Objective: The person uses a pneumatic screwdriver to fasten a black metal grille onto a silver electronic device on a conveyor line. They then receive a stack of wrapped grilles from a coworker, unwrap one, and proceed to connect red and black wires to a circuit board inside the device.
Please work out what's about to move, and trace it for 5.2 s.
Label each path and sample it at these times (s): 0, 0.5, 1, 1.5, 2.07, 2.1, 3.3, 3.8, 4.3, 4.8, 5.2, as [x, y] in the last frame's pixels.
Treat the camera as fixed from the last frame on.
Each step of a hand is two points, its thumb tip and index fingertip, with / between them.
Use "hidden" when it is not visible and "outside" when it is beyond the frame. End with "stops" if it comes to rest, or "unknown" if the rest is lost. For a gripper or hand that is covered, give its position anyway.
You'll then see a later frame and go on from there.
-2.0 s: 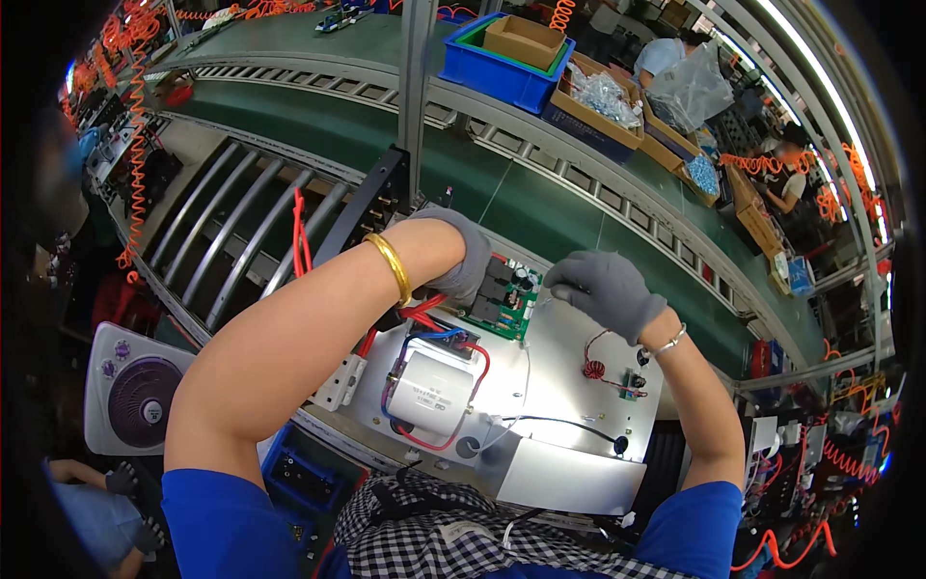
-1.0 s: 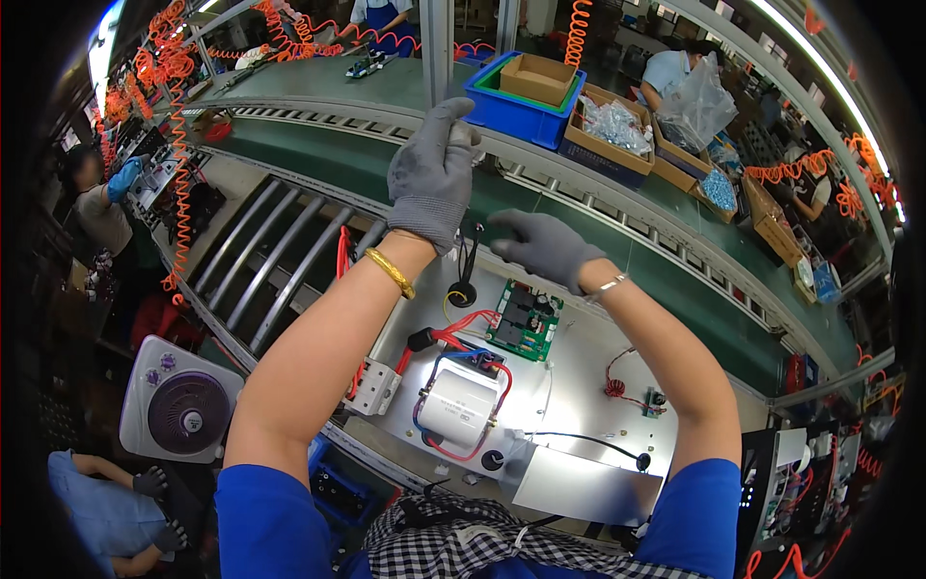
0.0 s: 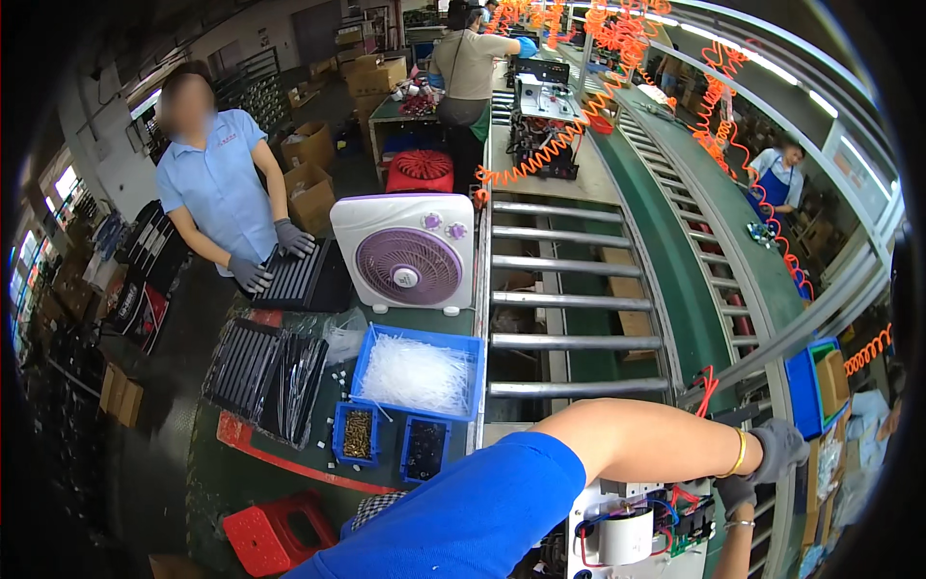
black cable with red leads and white plug: hidden hidden hidden [724, 472] [713, 484] [713, 484] [730, 518] [716, 492] stops
left hand: [779, 468]/[790, 459] [738, 469]/[748, 456] [727, 461]/[724, 453] [728, 445]/[730, 436] [790, 451]/[790, 443] [789, 462]/[787, 453] [720, 505]/[717, 505] [681, 473]/[678, 474] [675, 460]/[677, 463] [675, 479]/[677, 476] [675, 464]/[681, 465]
right hand: [720, 462]/[728, 453] [709, 481]/[710, 475] [731, 478]/[723, 475] [738, 469]/[729, 461] [743, 482]/[727, 484] [745, 484]/[728, 485] [737, 476]/[737, 471] [726, 500]/[724, 496] [710, 548]/[710, 541] [680, 547]/[696, 536] [679, 549]/[696, 535]

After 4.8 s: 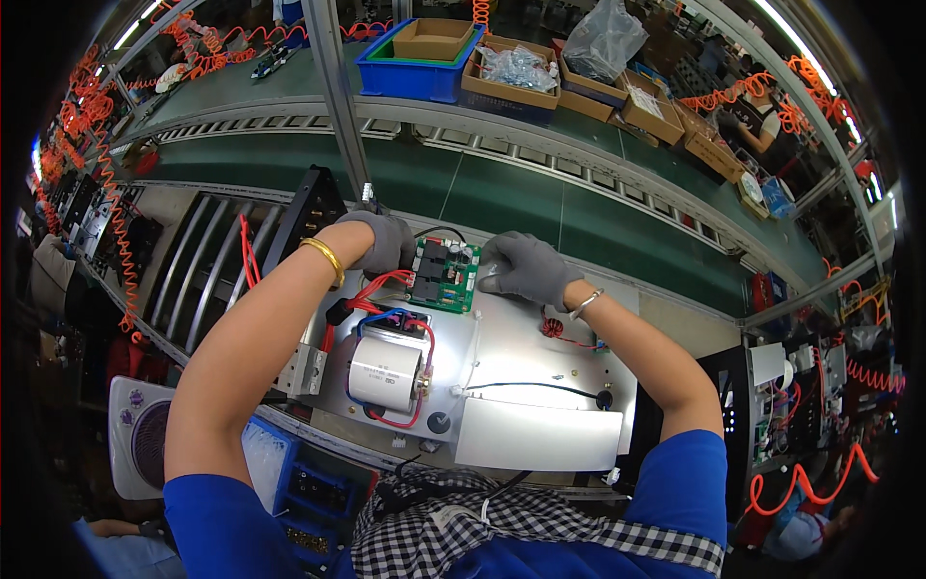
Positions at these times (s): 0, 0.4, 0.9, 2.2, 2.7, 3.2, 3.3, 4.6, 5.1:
black cable with red leads and white plug: [446, 229] [447, 223] [441, 230] [441, 231] [447, 229] [482, 292] stops
left hand: [392, 275]/[398, 266] [377, 269]/[389, 258] [390, 277]/[391, 268] [397, 275]/[395, 259] [397, 265]/[401, 254] [450, 239]/[439, 237] [466, 241]/[448, 245] [463, 209]/[458, 207] [464, 203]/[461, 200]
right hand: [488, 285]/[489, 258] [489, 286]/[488, 258] [473, 277]/[463, 233] [491, 267]/[490, 248] [490, 255]/[479, 243] [514, 286]/[516, 277] [502, 279]/[504, 269] [490, 271]/[500, 286] [483, 273]/[501, 286]

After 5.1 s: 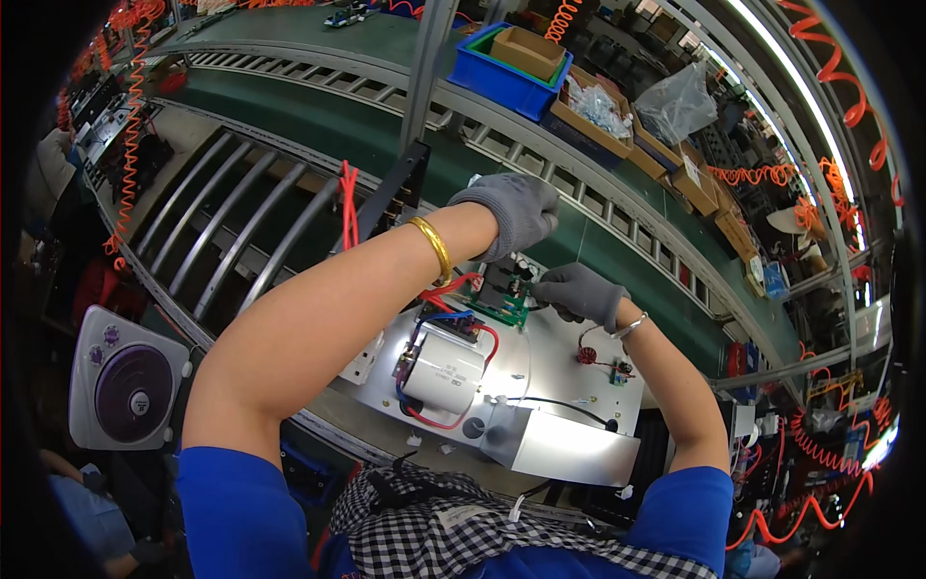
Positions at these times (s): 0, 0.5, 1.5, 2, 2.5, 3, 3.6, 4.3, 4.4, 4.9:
black cable with wide white plug: hidden hidden [517, 254] [465, 263] [467, 269] [469, 266] [469, 274] hidden hidden hidden
black cable with yellow leads and white plug: hidden hidden hidden hidden hidden hidden hidden hidden [500, 217] [509, 239]
left hand: [550, 224]/[540, 218] [530, 108]/[535, 93] [503, 262]/[493, 258] [468, 258]/[447, 248] [468, 264]/[444, 265] [470, 262]/[445, 263] [477, 257]/[456, 251] [483, 220]/[473, 212] [484, 232]/[474, 221] [449, 241]/[451, 230]
right hand: [535, 290]/[547, 307] [532, 253]/[541, 247] [530, 260]/[531, 244] [551, 281]/[551, 265] [548, 284]/[546, 269] [550, 282]/[548, 268] [552, 281]/[547, 270] [505, 226]/[506, 227] [507, 222]/[507, 221] [544, 235]/[532, 233]

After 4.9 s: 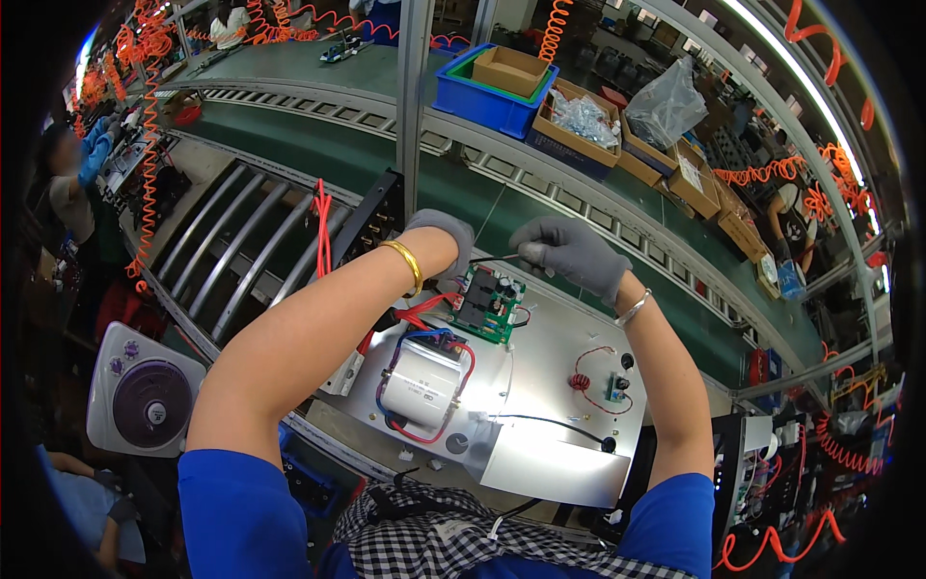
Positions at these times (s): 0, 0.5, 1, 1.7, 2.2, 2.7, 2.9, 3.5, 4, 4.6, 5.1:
black cable with yellow leads and white plug: [495, 259] [527, 266] [521, 237] [533, 223] [481, 238] [482, 263] [478, 265] [477, 269] hidden hidden hidden
black cable with small white plug: hidden hidden hidden hidden hidden hidden hidden hidden [495, 236] [512, 252] [508, 259]
left hand: [439, 264]/[443, 253] [510, 259]/[504, 248] [511, 237]/[507, 236] [528, 225]/[523, 229] [471, 254]/[456, 252] [463, 264]/[444, 252] [466, 267]/[444, 252] [463, 269]/[446, 257] [494, 235]/[514, 196] [512, 250]/[503, 240] [500, 258]/[494, 254]
right hand: [525, 253]/[515, 252] [534, 245]/[521, 249] [538, 250]/[526, 244] [527, 240]/[519, 237] [483, 234]/[478, 230] [497, 261]/[491, 259] [496, 263]/[486, 264] [496, 264]/[484, 266] [507, 251]/[504, 227] [519, 248]/[509, 261] [521, 250]/[509, 266]

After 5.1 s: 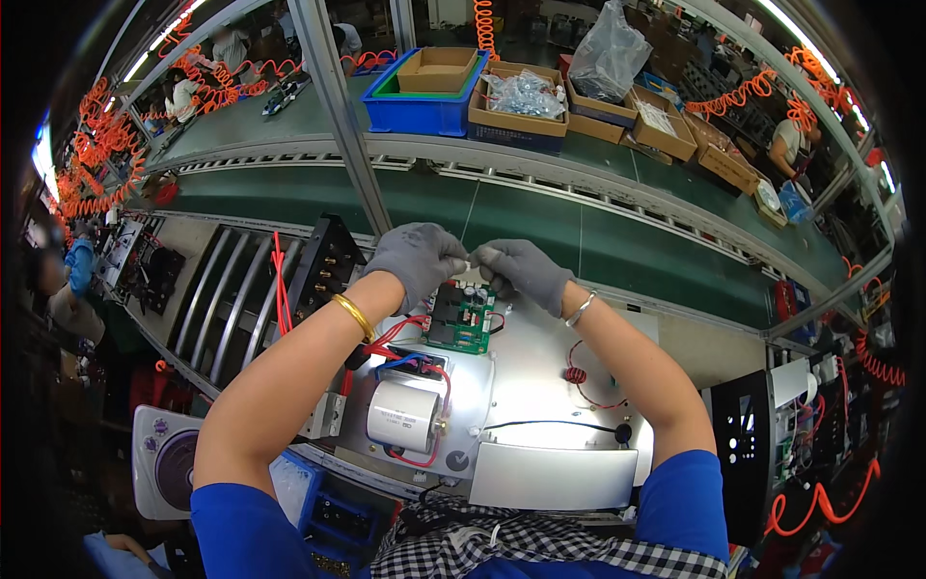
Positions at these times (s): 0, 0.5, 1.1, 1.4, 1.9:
black cable with small white plug: [470, 265] [461, 284] stops

